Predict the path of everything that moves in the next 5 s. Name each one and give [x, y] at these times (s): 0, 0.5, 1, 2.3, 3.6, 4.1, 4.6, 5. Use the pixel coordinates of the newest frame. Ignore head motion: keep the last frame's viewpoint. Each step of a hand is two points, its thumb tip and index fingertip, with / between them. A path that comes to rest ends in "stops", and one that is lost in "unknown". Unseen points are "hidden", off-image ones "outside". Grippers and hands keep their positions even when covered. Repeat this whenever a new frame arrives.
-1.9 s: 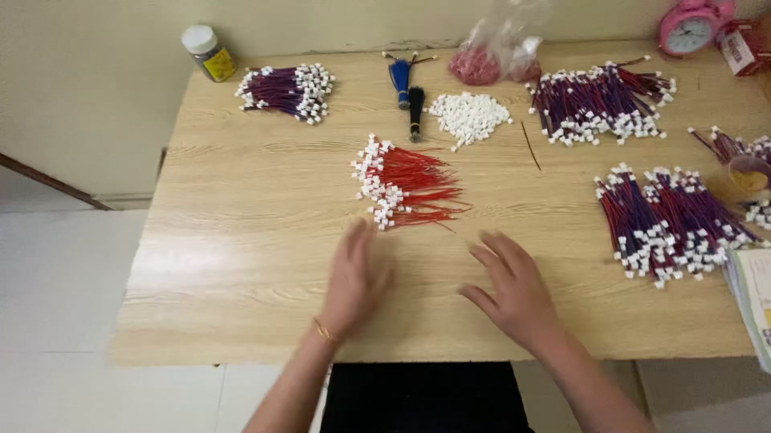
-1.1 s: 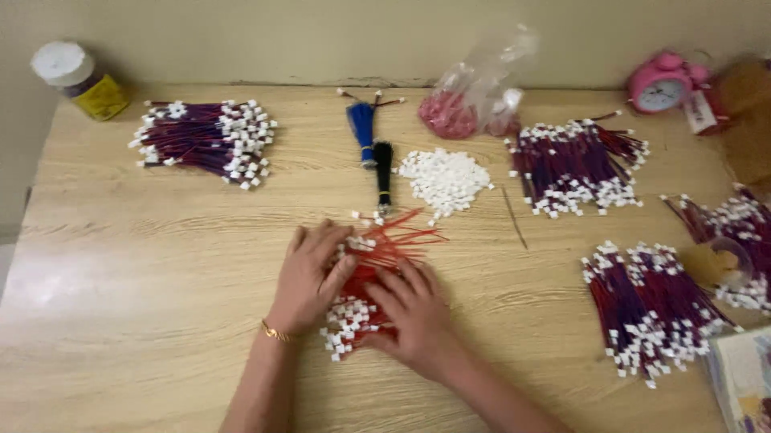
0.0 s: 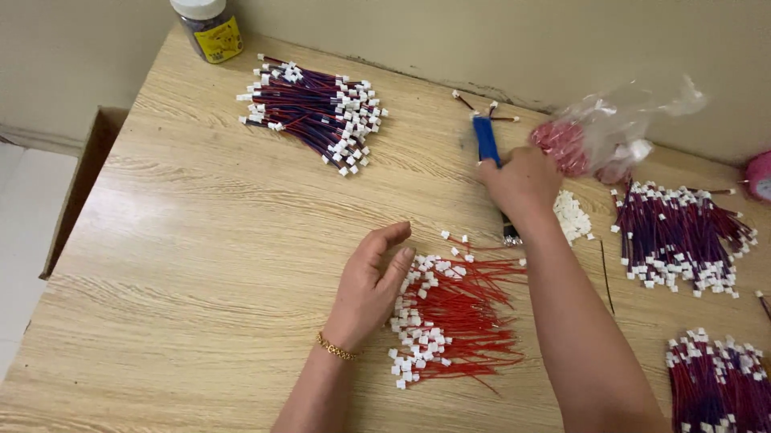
large bundle of blue wires: [487, 144] [508, 157] [556, 324] outside outside outside outside outside
yellow rubber band: hidden hidden [547, 310] outside outside outside outside outside
left hand: [410, 250]/[408, 225] [415, 259]/[411, 228] [524, 348]/[551, 321] outside outside outside outside outside
right hand: [482, 167]/[501, 172] [517, 174]/[533, 159] [536, 312]/[558, 276] outside outside outside outside outside

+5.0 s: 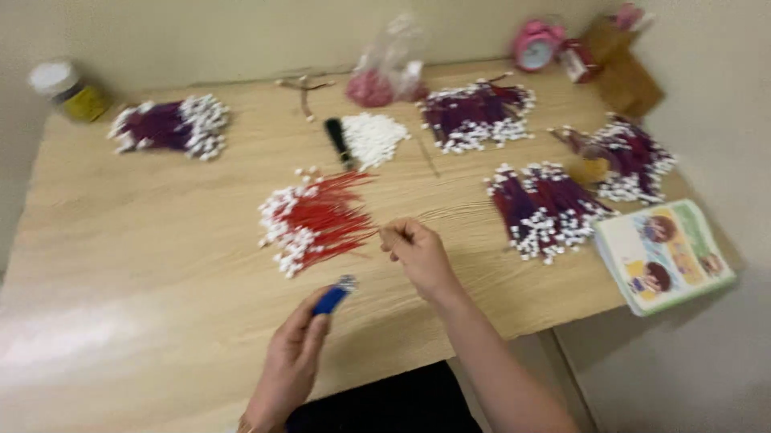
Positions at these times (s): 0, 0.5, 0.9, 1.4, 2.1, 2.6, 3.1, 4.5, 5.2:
large bundle of blue wires: [329, 301] [326, 285] [342, 280] [362, 311] [435, 220] [430, 215] [439, 229] stops
small bunch of blue wires: hidden hidden hidden hidden hidden hidden [451, 196] [380, 272] [344, 285]
left hand: [324, 317]/[331, 290] [320, 300]/[321, 282] [340, 298]/[335, 269] [375, 321]/[354, 264] [302, 260]/[305, 248] [303, 270]/[296, 242] [339, 291]/[335, 267] [290, 256]/[276, 248] [310, 304]/[297, 298]
right hand: [384, 234]/[385, 240] [566, 161]/[580, 161] [609, 161]/[608, 150] [376, 319]/[381, 318] [446, 234]/[454, 216] [433, 227]/[438, 213] [457, 205]/[455, 208] [371, 279]/[371, 273] [329, 291]/[327, 288]

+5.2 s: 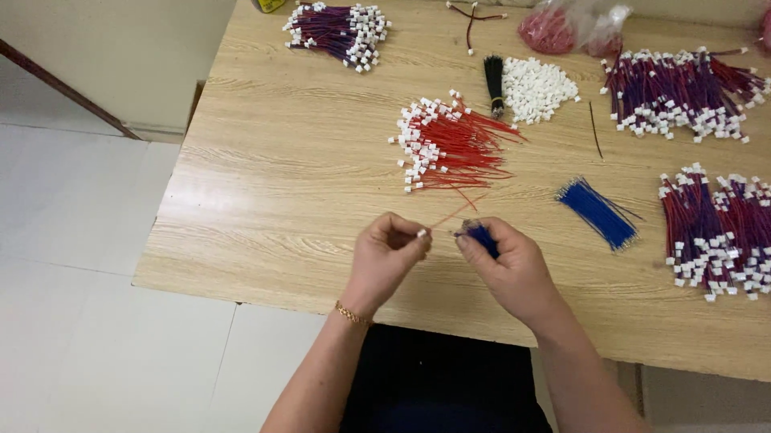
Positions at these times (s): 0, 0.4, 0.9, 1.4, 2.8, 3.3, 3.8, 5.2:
small bunch of blue wires: [481, 237] [482, 247] [487, 249] [491, 254] [471, 256] [466, 242] [510, 204] [497, 218]
red wire with white connector: [451, 216] [444, 245] [455, 245] [478, 225] [447, 251] [446, 248] [457, 243] [457, 243]
left hand: [431, 243]/[420, 233] [442, 252]/[447, 239] [450, 247]/[453, 246] [432, 241]/[445, 232] [438, 240]/[449, 244] [440, 238]/[445, 241] [422, 179]/[424, 170] [423, 172]/[424, 173]
right hand: [463, 237]/[460, 233] [465, 245]/[461, 243] [465, 250]/[466, 248] [468, 251]/[471, 248] [462, 262]/[462, 253] [458, 247]/[454, 244] [506, 204]/[498, 208] [494, 221]/[486, 226]

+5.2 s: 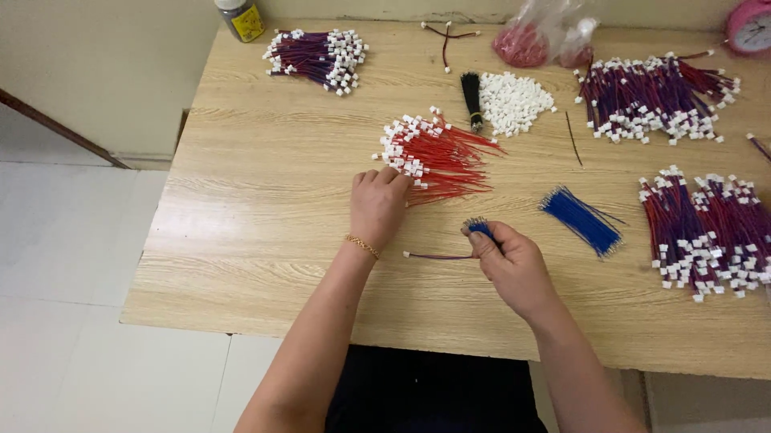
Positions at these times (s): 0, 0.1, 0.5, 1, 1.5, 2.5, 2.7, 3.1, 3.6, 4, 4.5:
small bunch of blue wires: [479, 230] [479, 230] [468, 246] [475, 254] [481, 254] [466, 261] [462, 264] [460, 258] [454, 246] [458, 244] [447, 251]
red wire with white connector: hidden hidden [480, 229] [492, 230] [465, 244] [435, 257] [436, 259] [435, 258] [429, 246] [434, 246] [430, 257]
left hand: [406, 188]/[408, 188] [405, 184]/[410, 181] [447, 245]/[446, 234] [446, 250]/[447, 240] [436, 249]/[441, 237] [432, 263]/[427, 240] [434, 263]/[428, 243] [436, 262]/[429, 243] [430, 251]/[421, 236] [432, 248]/[426, 234] [429, 257]/[425, 245]
right hand: [477, 233]/[469, 238] [476, 232]/[469, 240] [456, 245]/[454, 248] [455, 250]/[454, 255] [458, 254]/[460, 255] [452, 264]/[456, 262] [453, 266]/[454, 264] [447, 263]/[452, 261] [440, 252]/[444, 248] [443, 247]/[447, 244] [437, 257]/[439, 253]

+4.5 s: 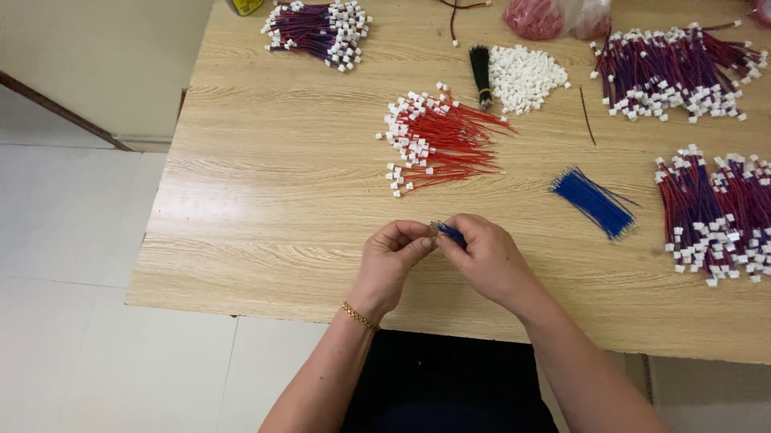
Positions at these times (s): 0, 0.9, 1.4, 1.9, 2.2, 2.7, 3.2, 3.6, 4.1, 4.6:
small bunch of blue wires: [451, 235] [481, 198] [484, 200] [466, 224] [476, 231] [465, 237] stops
red wire with white connector: [434, 241] [448, 228] stops
red wire with white connector: hidden hidden hidden [493, 211] [491, 209] [439, 232] stops
left hand: [432, 240]/[428, 229] [435, 180]/[429, 170] [434, 178]/[437, 174] [447, 220]/[451, 217] [441, 225]/[443, 224] [427, 226]/[433, 233] [426, 222]/[433, 234] [430, 225]/[437, 230] stops
right hand: [441, 241]/[443, 236] [478, 198]/[476, 209] [481, 206]/[476, 217] [463, 227]/[456, 231] [458, 235]/[460, 228] [456, 239]/[458, 231] [450, 245]/[453, 241] [454, 247]/[458, 250] [451, 239]/[454, 237] [452, 241]/[455, 238]

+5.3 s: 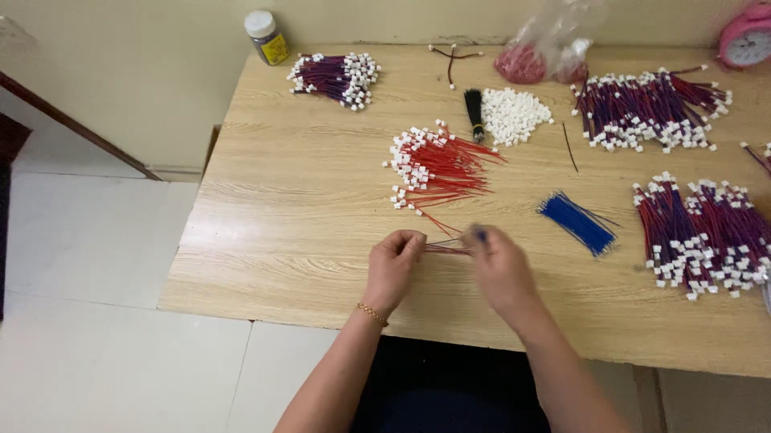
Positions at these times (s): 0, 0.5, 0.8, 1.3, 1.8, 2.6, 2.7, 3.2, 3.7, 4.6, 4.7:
small bunch of blue wires: [479, 235] [512, 229] [508, 242] [491, 239] [448, 232] [463, 238] [461, 237] [469, 258] [462, 259] [459, 257] [457, 253]
red wire with white connector: hidden hidden hidden hidden [430, 235] [437, 241] [435, 241] [451, 239] [448, 238] [454, 235] [454, 233]
red wire with white connector: hidden hidden hidden hidden hidden hidden hidden [467, 241] [436, 257] [433, 253] [432, 251]
left hand: [422, 237]/[423, 239] [397, 202]/[404, 195] [400, 199]/[408, 203] [398, 192]/[400, 190] [427, 237]/[426, 230] [422, 247]/[428, 250] [419, 249]/[424, 251] [427, 259]/[422, 244] stops
right hand: [473, 234]/[468, 235] [504, 232]/[503, 243] [500, 243]/[497, 248] [478, 243]/[479, 249] [432, 232]/[432, 230] [446, 239]/[445, 247] [445, 239]/[444, 245] [441, 260]/[447, 256] [445, 258]/[442, 254] [444, 256]/[447, 255] [444, 251]/[447, 250]

